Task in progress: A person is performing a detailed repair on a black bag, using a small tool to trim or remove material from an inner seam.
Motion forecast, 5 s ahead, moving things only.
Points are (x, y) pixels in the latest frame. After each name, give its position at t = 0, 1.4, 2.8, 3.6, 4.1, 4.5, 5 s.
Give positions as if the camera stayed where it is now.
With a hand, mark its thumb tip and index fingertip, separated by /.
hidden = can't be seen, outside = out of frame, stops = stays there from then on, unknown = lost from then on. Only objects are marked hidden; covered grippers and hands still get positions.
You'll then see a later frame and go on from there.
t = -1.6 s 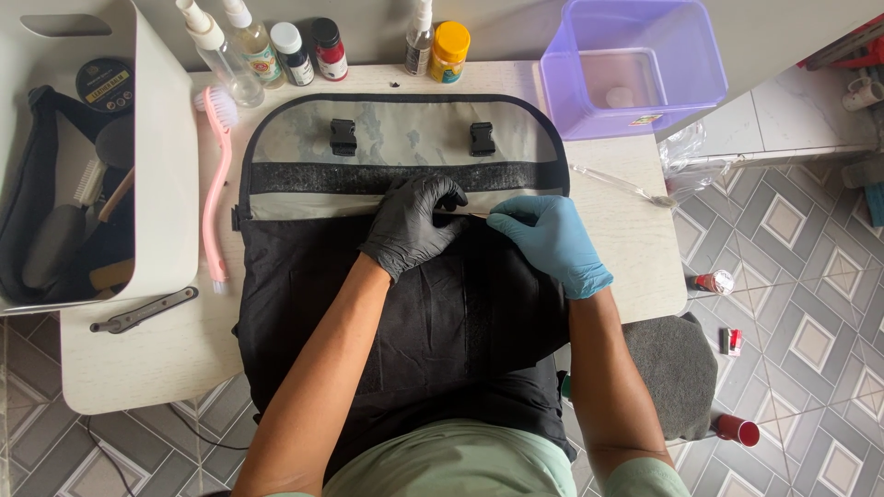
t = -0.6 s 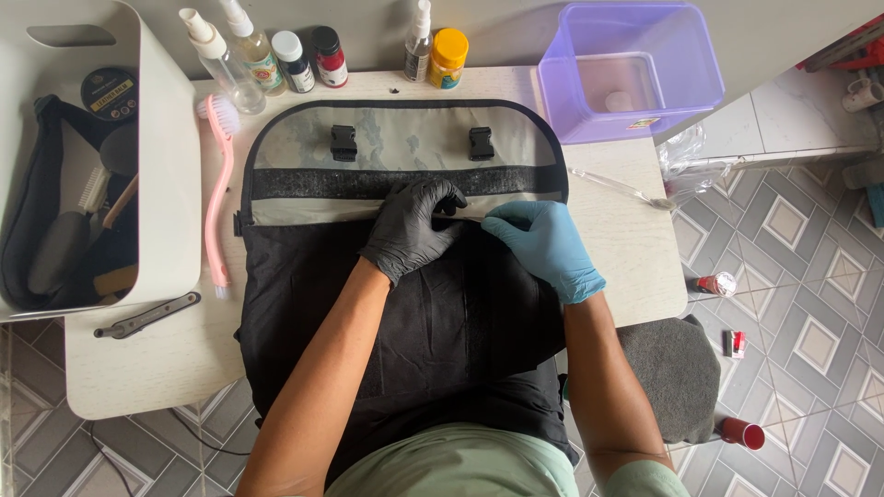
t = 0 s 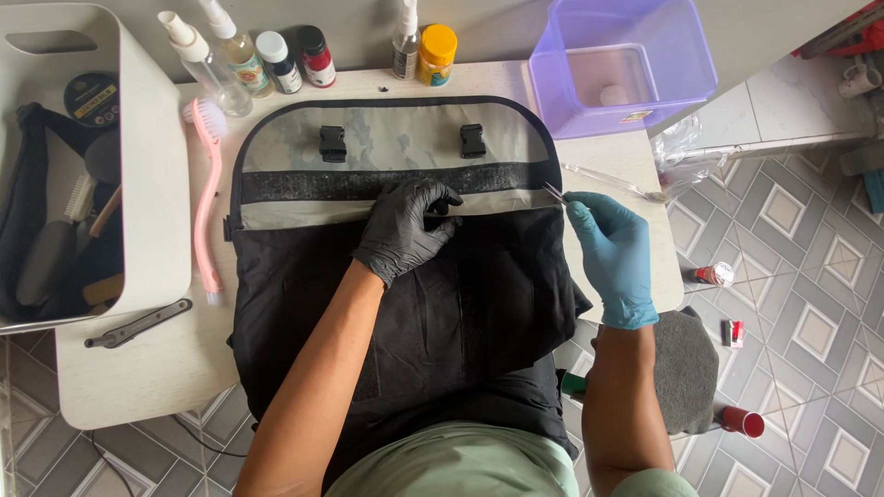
small metal thread snips: (559, 196) (557, 212) (561, 212) (511, 236) (506, 235) (493, 241) (443, 240)
left hand: (454, 222)/(454, 204) (452, 218)/(457, 211) (450, 220)/(456, 212) (356, 236)/(357, 211) (369, 241)/(365, 231) (404, 239)/(404, 232) (409, 238)/(404, 233)
right hand: (568, 204)/(568, 193) (554, 218)/(562, 212) (566, 220)/(572, 212) (519, 246)/(515, 232) (514, 245)/(512, 235) (485, 256)/(498, 230) (440, 250)/(449, 234)

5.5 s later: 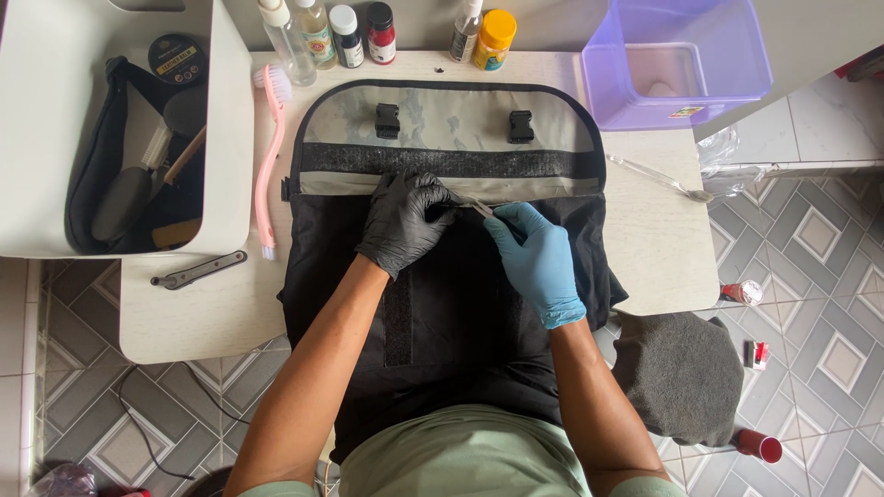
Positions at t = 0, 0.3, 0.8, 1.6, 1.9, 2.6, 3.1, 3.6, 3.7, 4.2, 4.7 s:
small metal thread snips: (486, 213) (478, 214) (479, 213) (474, 217) (470, 221) (468, 223) (458, 226) (455, 225) (456, 225) (454, 226) (444, 226)
left hand: (456, 212)/(452, 206) (457, 213)/(451, 202) (458, 214)/(449, 198) (406, 212)/(407, 209) stops
right hand: (485, 222)/(491, 215) (478, 225)/(485, 216) (478, 223)/(487, 215) (471, 228)/(480, 219) (468, 230)/(475, 224) (465, 233)/(474, 227) (455, 235)/(464, 227) (452, 236)/(463, 229) (454, 236)/(463, 229) (454, 237)/(464, 231) (442, 237)/(454, 229)

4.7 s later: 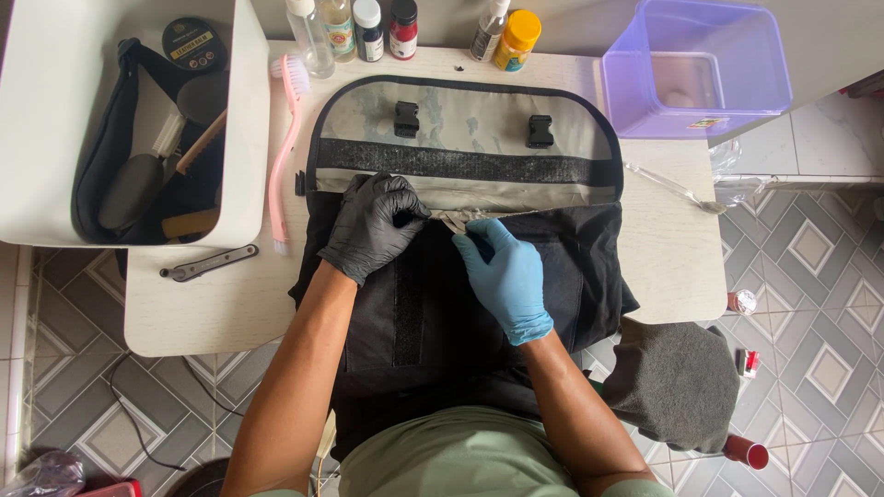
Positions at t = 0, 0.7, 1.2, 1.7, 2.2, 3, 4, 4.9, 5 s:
small metal thread snips: (460, 229) (452, 227) (451, 226) (452, 226) (453, 227) (457, 225) (454, 227) (439, 228) (438, 231)
left hand: (425, 215)/(420, 217) (427, 216)/(419, 217) (427, 215)/(420, 216) (426, 216)/(420, 216) (425, 216)/(418, 216) (424, 217)/(418, 217) (374, 219)/(370, 213) stops
right hand: (457, 239)/(469, 232) (454, 238)/(460, 232) (454, 237)/(460, 231) (456, 237)/(461, 232) (454, 237)/(461, 232) (460, 233)/(463, 230) (459, 236)/(464, 229) (439, 238)/(449, 234) (438, 238)/(448, 233)

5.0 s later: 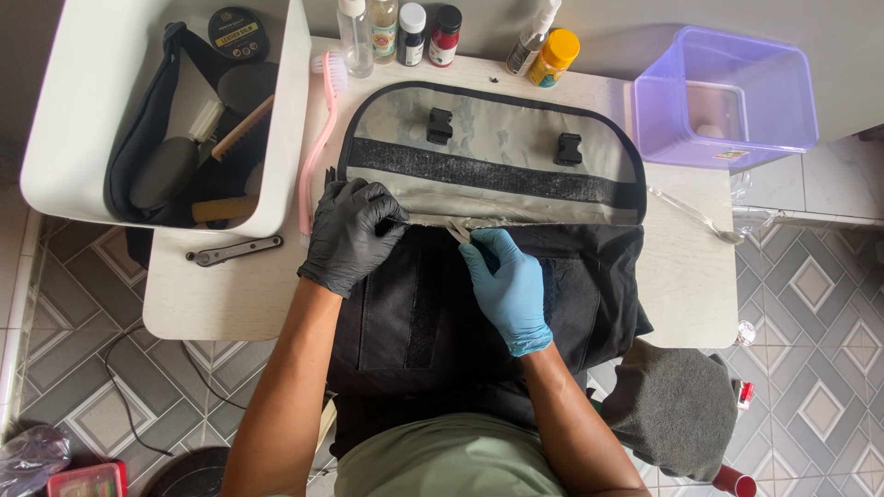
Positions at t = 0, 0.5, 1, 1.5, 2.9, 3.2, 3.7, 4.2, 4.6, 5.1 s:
left hand: (401, 220)/(397, 221) (406, 219)/(400, 219) (407, 220)/(400, 218) (406, 221)/(400, 218) (407, 220)/(400, 218) (406, 220)/(400, 218) (405, 221)/(401, 216) (398, 213)/(400, 205) (386, 197)/(385, 182) (384, 200)/(389, 185)

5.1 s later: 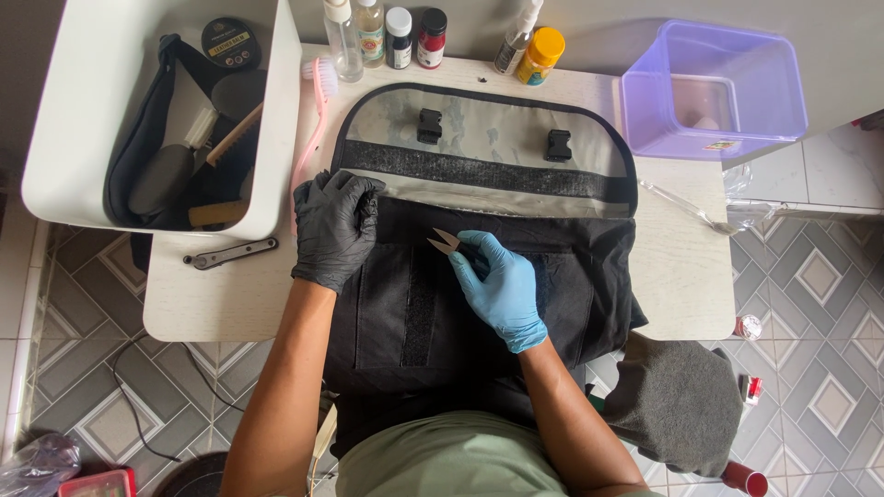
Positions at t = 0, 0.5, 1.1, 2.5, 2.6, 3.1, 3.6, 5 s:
small metal thread snips: (452, 246) (451, 247) (449, 248) (447, 253) (448, 251) (440, 239) (435, 234) (471, 241)
left hand: (376, 200)/(380, 186) (396, 220)/(393, 216) (408, 228)/(394, 223) (393, 231)/(389, 221) (394, 229)/(389, 220) stops
right hand: (453, 258)/(459, 238) (454, 260)/(459, 240) (450, 260)/(458, 242) (444, 269)/(452, 243) (444, 266)/(453, 239) (439, 255)/(448, 235) (437, 250)/(443, 227) (468, 256)/(477, 232)

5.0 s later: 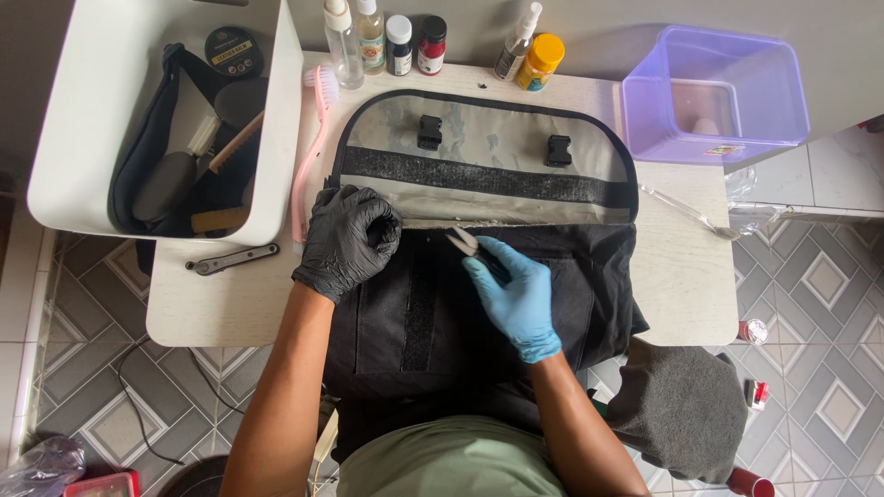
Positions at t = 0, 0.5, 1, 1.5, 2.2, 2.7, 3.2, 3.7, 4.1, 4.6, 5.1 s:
small metal thread snips: (471, 247) (513, 240) (509, 243) stops
left hand: (395, 232)/(395, 222) (412, 230)/(412, 230) (441, 229)/(441, 228) (437, 232)/(434, 232) (440, 228)/(440, 234) (437, 229)/(434, 230) (436, 229)/(432, 230) (439, 230)/(436, 228) (438, 229)/(430, 231) stops
right hand: (468, 261)/(477, 238) (508, 258)/(520, 237) stops

